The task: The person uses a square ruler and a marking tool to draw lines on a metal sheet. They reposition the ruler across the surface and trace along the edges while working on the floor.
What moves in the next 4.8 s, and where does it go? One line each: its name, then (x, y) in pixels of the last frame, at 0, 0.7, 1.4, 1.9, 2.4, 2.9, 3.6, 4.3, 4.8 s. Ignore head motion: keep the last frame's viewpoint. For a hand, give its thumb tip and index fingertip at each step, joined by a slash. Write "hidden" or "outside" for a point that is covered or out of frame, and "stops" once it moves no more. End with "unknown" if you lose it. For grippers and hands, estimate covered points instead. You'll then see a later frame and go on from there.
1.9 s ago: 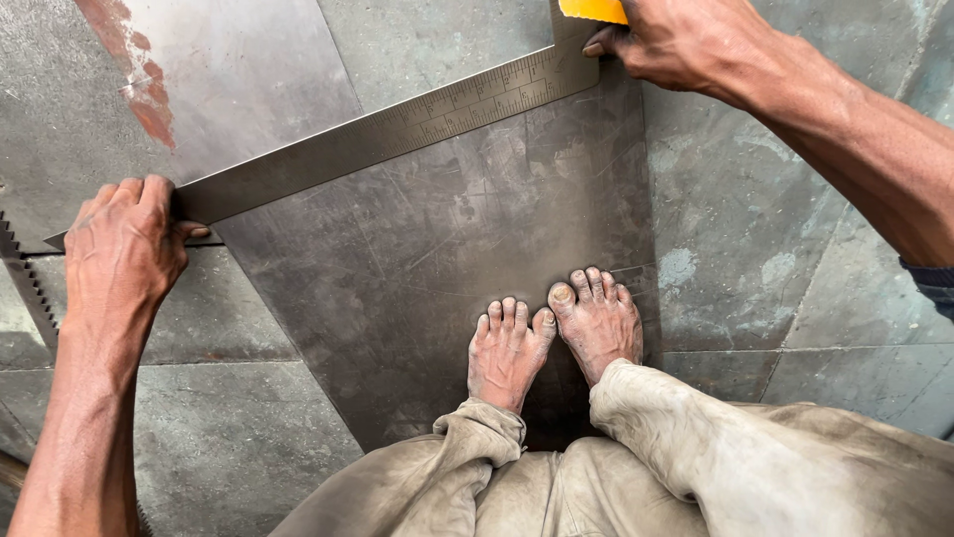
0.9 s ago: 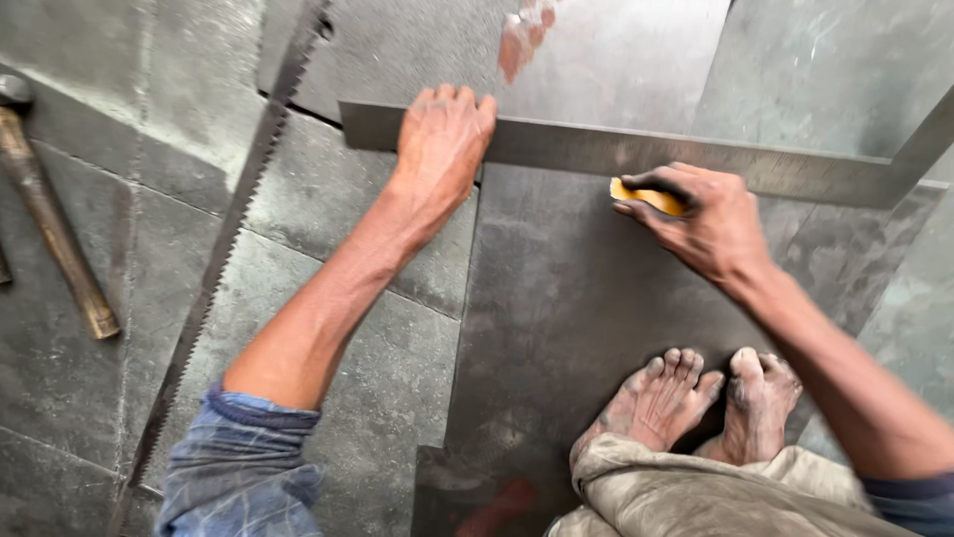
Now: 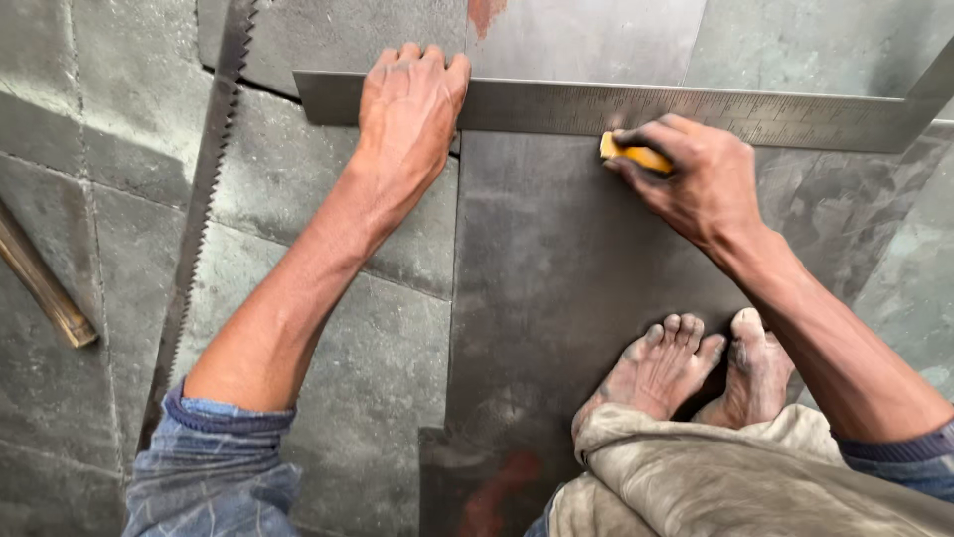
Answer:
steel L-shaped square ruler: (626, 110) (614, 105) (621, 123) (613, 109) (620, 104) (605, 113) (605, 106) (605, 98) (611, 105)
yellow marking tool: (645, 157) (631, 161) (623, 220) (630, 160) (615, 158) (626, 179) (606, 157) (605, 151) (601, 163)
left hand: (436, 113)/(447, 98) (432, 91)/(438, 82) (436, 103)/(442, 92) (434, 90)/(439, 85) (428, 85)/(439, 73) (428, 101)/(439, 90) (432, 91)/(439, 79) (431, 85)/(439, 76) (436, 108)/(446, 95)
right hand: (620, 177)/(636, 156) (602, 160)/(613, 140) (607, 234)/(619, 211) (602, 160)/(618, 141) (589, 164)/(593, 133) (589, 159)/(594, 175) (576, 158)/(589, 141) (576, 152)/(586, 129) (580, 168)/(586, 142)

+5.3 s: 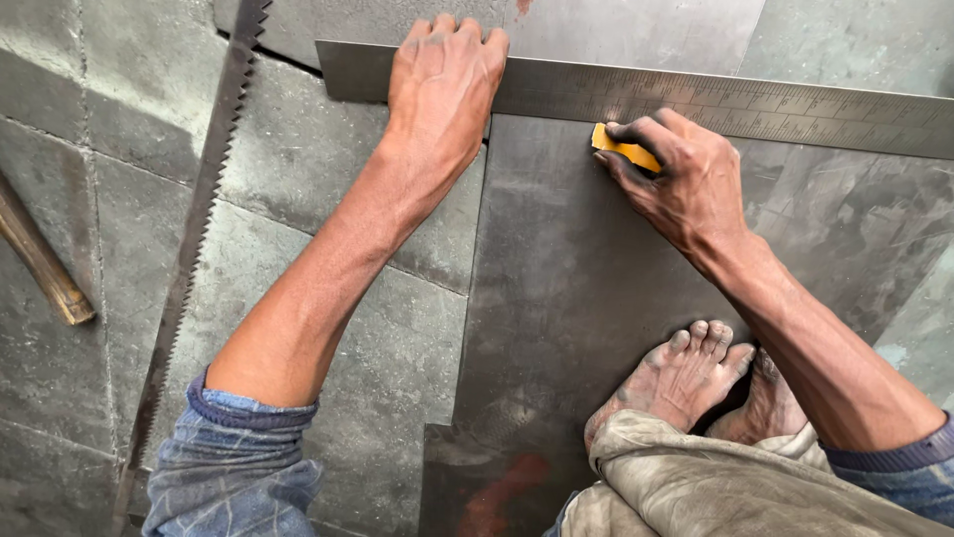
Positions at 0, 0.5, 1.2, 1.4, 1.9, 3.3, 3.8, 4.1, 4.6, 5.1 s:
steel L-shaped square ruler: (656, 97) (663, 106) (669, 107) (697, 118) outside (798, 338) (814, 330) (803, 321) (808, 325) (784, 314)
yellow marking tool: (638, 155) (599, 249) (650, 262) (640, 277) hidden (952, 350) outside outside outside (915, 384)
left hand: (461, 83)/(476, 68) (466, 70)/(478, 60) (462, 81)/(478, 68) (506, 108)/(505, 77) outside (742, 344)/(830, 324) (747, 335)/(817, 301) (740, 334)/(801, 298) (740, 328)/(801, 296) (735, 322)/(796, 291)
right hand: (608, 155)/(622, 134) (583, 269)/(591, 239) (603, 251)/(606, 239) (614, 290)/(613, 264) (902, 361)/(922, 321) outside/(952, 327) outside outside outside (885, 383)/(897, 359)

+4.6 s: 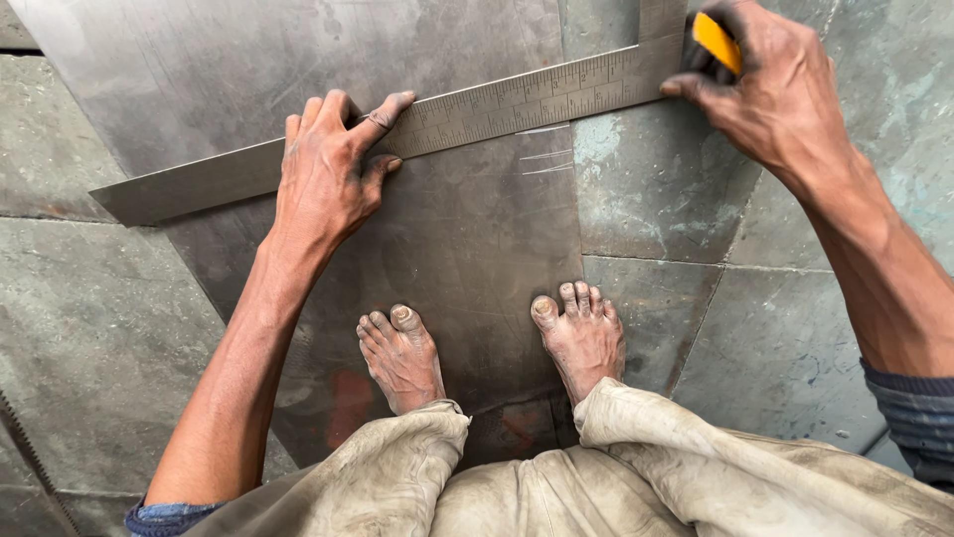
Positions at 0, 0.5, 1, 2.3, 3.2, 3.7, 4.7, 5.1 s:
steel L-shaped square ruler: (432, 125) (425, 126) (428, 127) (421, 127) (420, 119) (423, 124) (297, 171) (301, 166)
yellow marking tool: (720, 43) (614, 153) (596, 141) (587, 152) (569, 251) (562, 143) (540, 27) (551, 35)
left hand: (392, 161)/(408, 96) (389, 157)/(404, 92) (389, 156)/(404, 91) (388, 160)/(402, 89) (385, 154)/(397, 85) (386, 154)/(398, 86) (272, 206)/(272, 144) (271, 201)/(275, 137)
right hand: (672, 80)/(711, 39) (586, 166)/(585, 132) (572, 154)/(584, 138) (563, 165)/(566, 139) (562, 254)/(562, 245) (541, 154)/(549, 130) (507, 78)/(522, 22) (519, 86)/(543, 56)

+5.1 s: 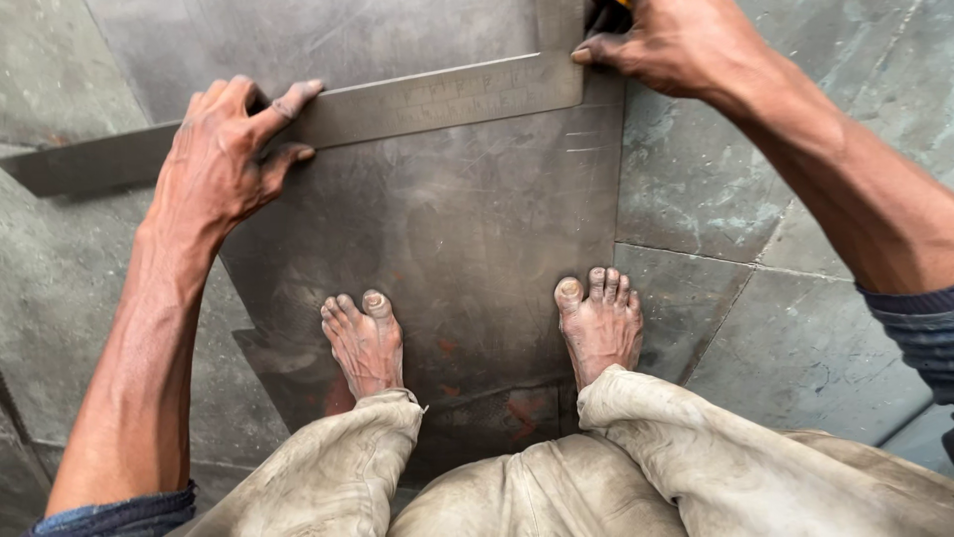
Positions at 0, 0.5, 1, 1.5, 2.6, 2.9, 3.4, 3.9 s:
steel L-shaped square ruler: (340, 116) (337, 117) (351, 112) (343, 119) (295, 121) (291, 120) (294, 117) (284, 123)
yellow marking tool: (620, 3) (597, 16) (591, 13) (590, 67) (355, 173) (299, 198) (260, 183) outside
left hand: (302, 151)/(315, 81) (306, 154)/(301, 78) (121, 178)/(77, 155) (105, 106)/(83, 59) (108, 172)/(94, 119) (93, 171)/(61, 140) (101, 168)/(67, 131) (95, 182)/(61, 140)
right hand: (579, 55)/(605, 26) (588, 76)/(606, 15) (574, 77)/(608, 0) (613, 52)/(609, 21) unknown

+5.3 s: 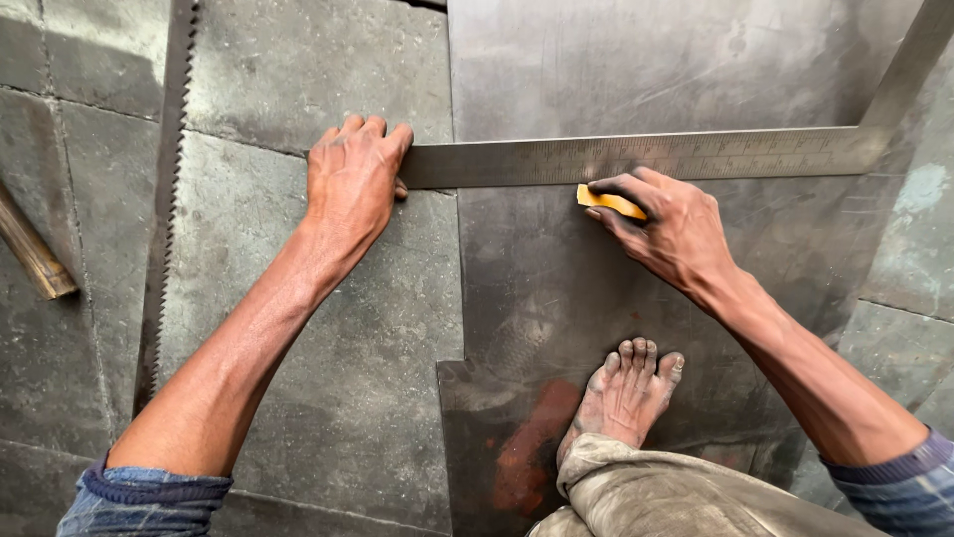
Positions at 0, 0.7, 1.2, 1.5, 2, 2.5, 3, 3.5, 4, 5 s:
yellow marking tool: (620, 204) (606, 287) (609, 202) (584, 342) (589, 207) (601, 209) (567, 313) (575, 209) (580, 225) outside
left hand: (401, 185)/(392, 152) (400, 179)/(389, 150) (402, 181)/(391, 150) (400, 178)/(392, 150) (399, 181)/(389, 151) (400, 182)/(394, 156) (394, 160)/(389, 147) (398, 179)/(390, 151) (397, 170)/(394, 154) (423, 210)/(390, 139)
right hand: (598, 214)/(606, 187) (599, 297)/(595, 265) (596, 208)/(601, 186) (590, 314)/(593, 293) (570, 208)/(578, 186) (585, 235)/(587, 207) (569, 297)/(574, 271) (555, 210)/(561, 190) (573, 254)/(578, 219) (681, 353)/(654, 345)

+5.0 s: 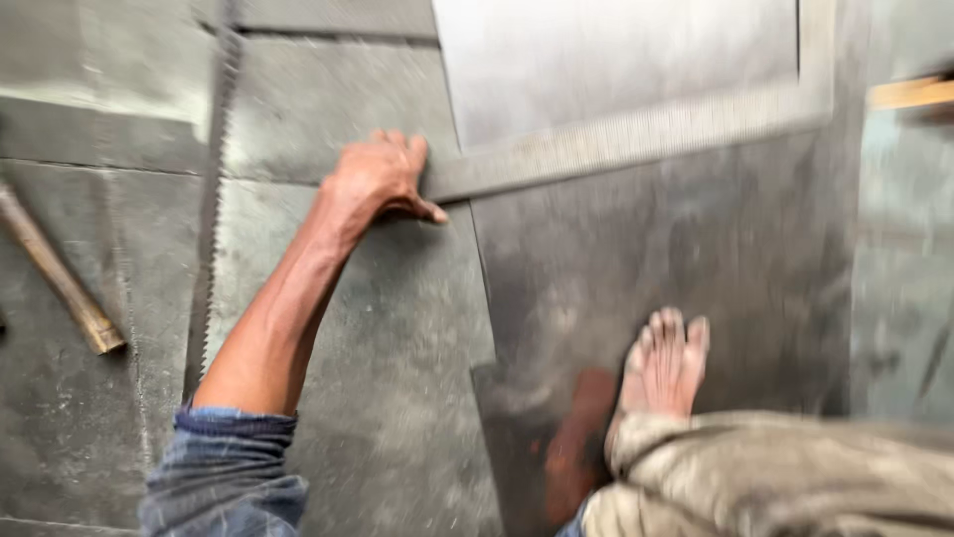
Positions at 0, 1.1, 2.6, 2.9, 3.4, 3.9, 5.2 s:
steel L-shaped square ruler: (611, 143) (528, 96) (532, 150) (531, 149) (535, 160) (537, 169) (531, 135)
yellow marking tool: (920, 92) (824, 144) (598, 283) (595, 284) (597, 282) (592, 283) (602, 232)
left hand: (440, 213)/(405, 155) (566, 252)/(507, 243) (543, 92)/(507, 28) (542, 96)/(508, 26) (544, 93)/(511, 42) (567, 96)/(531, 43) (543, 73)/outside
right hand: (701, 322)/(673, 315) (821, 176)/(803, 139) (584, 298)/(524, 277) (584, 300)/(524, 277) (582, 296)/(525, 276) (574, 296)/(524, 277) (620, 241)/(593, 209)

